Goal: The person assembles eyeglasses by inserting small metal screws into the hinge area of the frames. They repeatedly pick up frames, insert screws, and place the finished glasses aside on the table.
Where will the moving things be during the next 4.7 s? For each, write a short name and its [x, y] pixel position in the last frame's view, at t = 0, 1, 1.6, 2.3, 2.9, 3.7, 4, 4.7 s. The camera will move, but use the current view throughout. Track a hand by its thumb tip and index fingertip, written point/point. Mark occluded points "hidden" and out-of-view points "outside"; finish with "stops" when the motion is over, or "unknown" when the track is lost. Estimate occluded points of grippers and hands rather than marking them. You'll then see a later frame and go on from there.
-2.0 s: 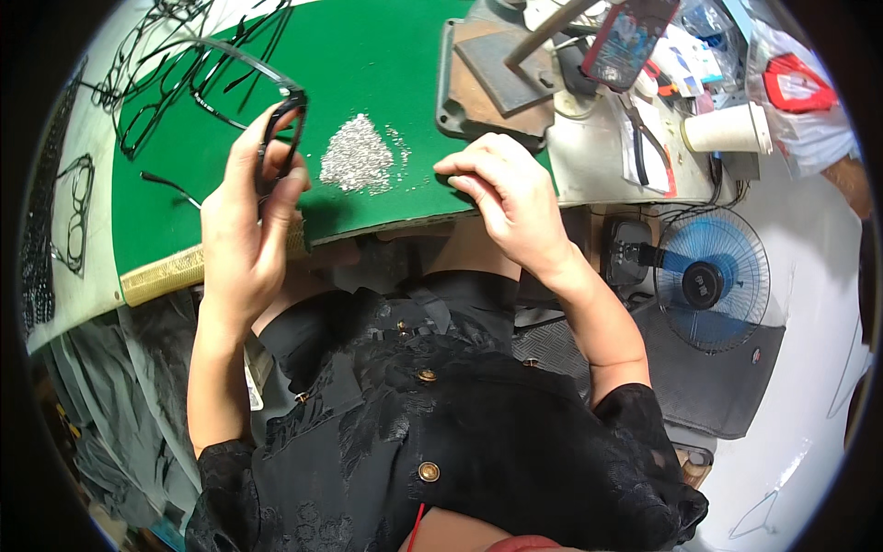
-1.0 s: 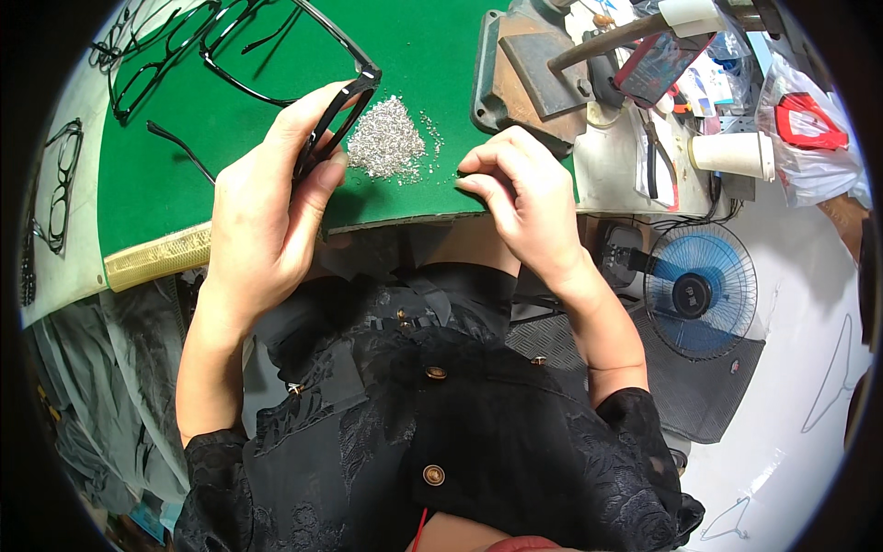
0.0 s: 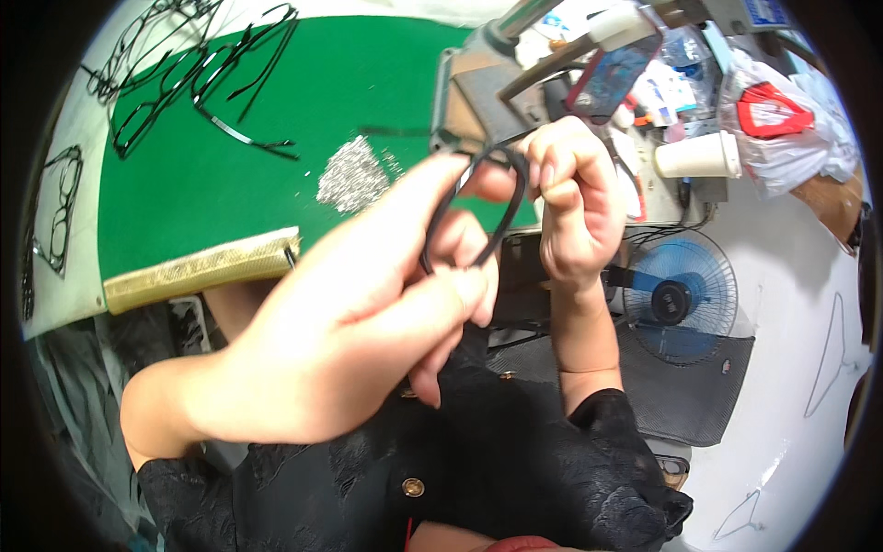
black eyeglass frame: [462, 248] [511, 276] [511, 270] [504, 269] [511, 274] [575, 166] [574, 167] [594, 73]
left hand: [481, 279]/[493, 184] [530, 321]/[538, 247] [517, 315]/[533, 237] [534, 304]/[541, 232] [522, 312]/[538, 234] [621, 185]/[604, 145] [629, 174]/[610, 144] [639, 34]/[611, 12]
right hand: [536, 182]/[535, 188] [573, 207]/[570, 202] [553, 210]/[567, 197] [560, 197]/[567, 191] [573, 201]/[570, 190] [626, 124]/[618, 96] [626, 126]/[614, 100] [647, 118]/[621, 99]

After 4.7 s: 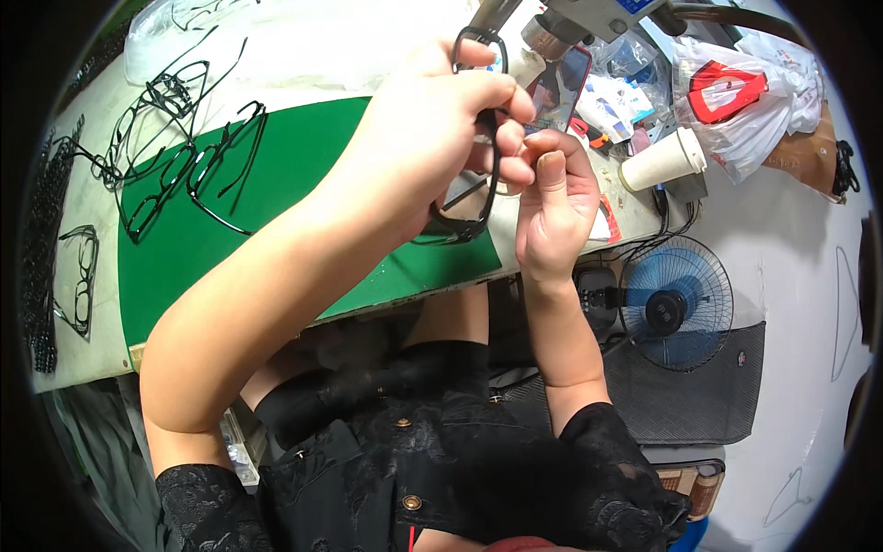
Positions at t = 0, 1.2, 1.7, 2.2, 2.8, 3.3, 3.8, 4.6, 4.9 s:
black eyeglass frame: [486, 131] [524, 152] [502, 147] [438, 139] [396, 268] [393, 237] [441, 125] [433, 121] [404, 116]
press lever with red knob: [745, 19] hidden [810, 323] hidden hidden hidden hidden hidden hidden
left hand: [510, 82]/[494, 65] [543, 101]/[527, 93] [538, 102]/[521, 88] [461, 117]/[452, 93] [384, 293]/[394, 271] [399, 250]/[408, 196] [477, 78]/[473, 61] [473, 69]/[479, 68] [445, 68]/[451, 57]

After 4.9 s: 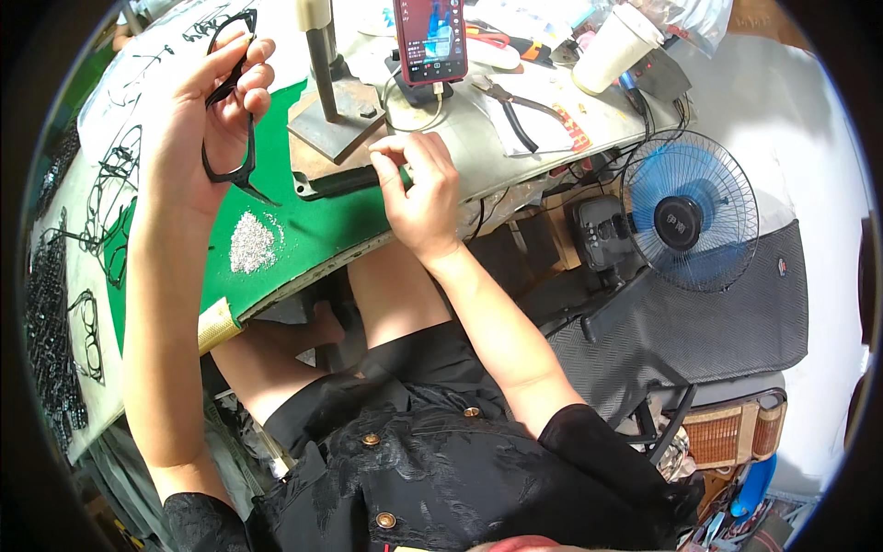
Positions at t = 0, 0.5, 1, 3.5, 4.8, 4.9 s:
black eyeglass frame: [230, 99] [228, 87] [237, 74] [223, 52] [106, 364] [101, 364]
left hand: [239, 44]/[256, 31] [234, 36]/[249, 28] [246, 22]/[264, 16] [234, 7]/outside [60, 313]/[72, 284] [65, 319]/[80, 296]
right hand: [380, 158]/[382, 156] [366, 189]/[367, 185] [364, 201]/[368, 195] unknown

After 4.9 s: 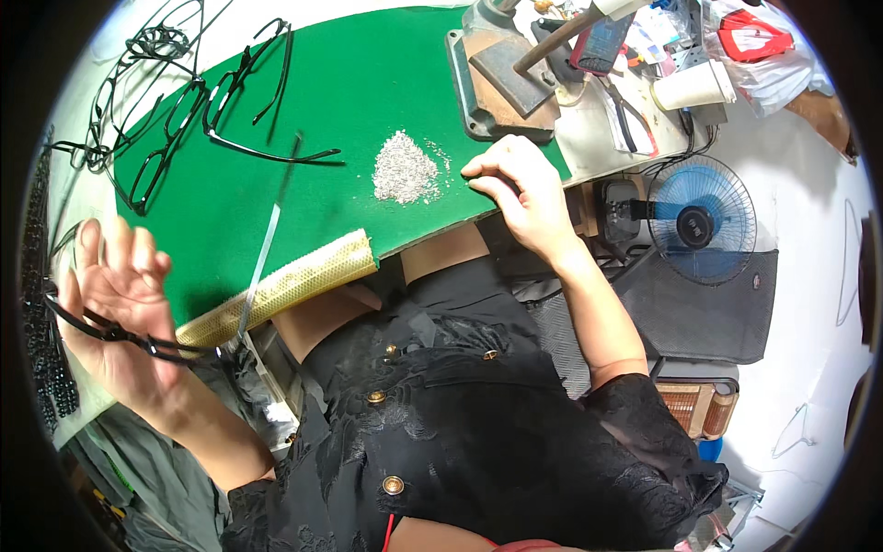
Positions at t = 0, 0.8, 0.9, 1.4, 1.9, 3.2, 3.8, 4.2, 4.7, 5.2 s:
black eyeglass frame: [138, 338] [301, 232] [300, 221] [322, 224] [335, 208] [580, 196] [576, 205] [578, 199] stops
left hand: [67, 272]/[95, 227] [324, 226]/[292, 136] [328, 219]/[300, 135] [352, 230]/[325, 140] [359, 213]/[338, 120] [576, 260]/[580, 173] [582, 266]/[585, 184] [589, 253]/[589, 170] [569, 257]/[584, 171] [595, 236]/[592, 159]
right hand: [481, 183]/[479, 175] [462, 191]/[474, 177] [466, 183]/[475, 174] [464, 192]/[474, 178] [474, 188]/[484, 182] [592, 126]/[594, 122] [595, 125]/[593, 122] [606, 125]/[606, 121] [596, 136]/[598, 123] [611, 111]/[601, 116]

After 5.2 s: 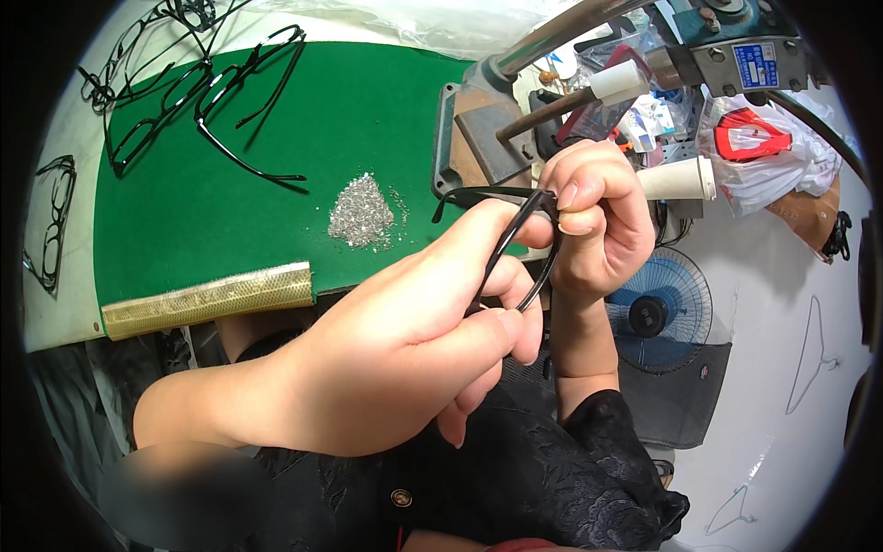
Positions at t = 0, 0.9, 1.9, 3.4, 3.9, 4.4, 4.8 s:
black eyeglass frame: [508, 276] [504, 269] [455, 234] [474, 247] [503, 268] [510, 263] [584, 128]
tiny metal screw: [556, 204] [542, 195] hidden hidden [557, 195] [557, 186] hidden
left hand: [519, 321]/[540, 241] [502, 311]/[528, 227] [490, 261]/[489, 174] [516, 277]/[512, 191] [522, 309]/[533, 227] [534, 299]/[542, 226] [631, 97]/[608, 83]
right hand: [568, 196]/[559, 199] [540, 199]/[554, 188] [517, 162]/[513, 163] [492, 201]/[495, 203] [565, 184]/[561, 181] [568, 177]/[565, 171] [624, 165]/[613, 155]

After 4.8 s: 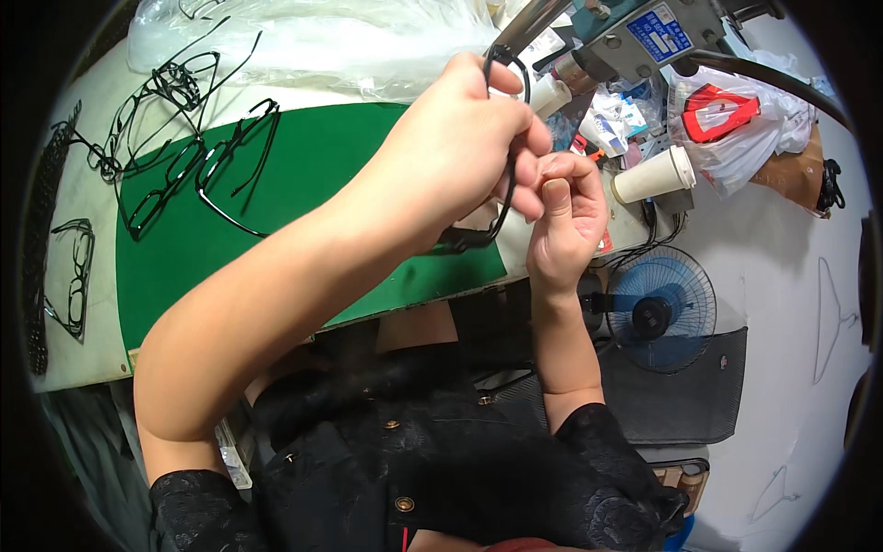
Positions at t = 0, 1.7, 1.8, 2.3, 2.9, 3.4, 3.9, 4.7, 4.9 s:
black eyeglass frame: [505, 155] [566, 170] [569, 171] [533, 170] [456, 229] [73, 361] [81, 341] [134, 254] hidden
black eyeglass frame: [228, 149] [228, 149] [228, 149] [228, 149] [228, 149] [228, 149] [228, 149] [295, 275] [273, 275]
press lever with red knob: [780, 80] [750, 118] [753, 159] [793, 82] [811, 95] hidden hidden hidden hidden
left hand: [537, 115]/[525, 106] [579, 133]/[566, 134] [586, 134]/[573, 135] [546, 117]/[530, 113] [448, 241]/[445, 222] [67, 356]/[59, 341] [102, 260]/[88, 204] [225, 195]/[267, 198] [159, 178]/[207, 94]

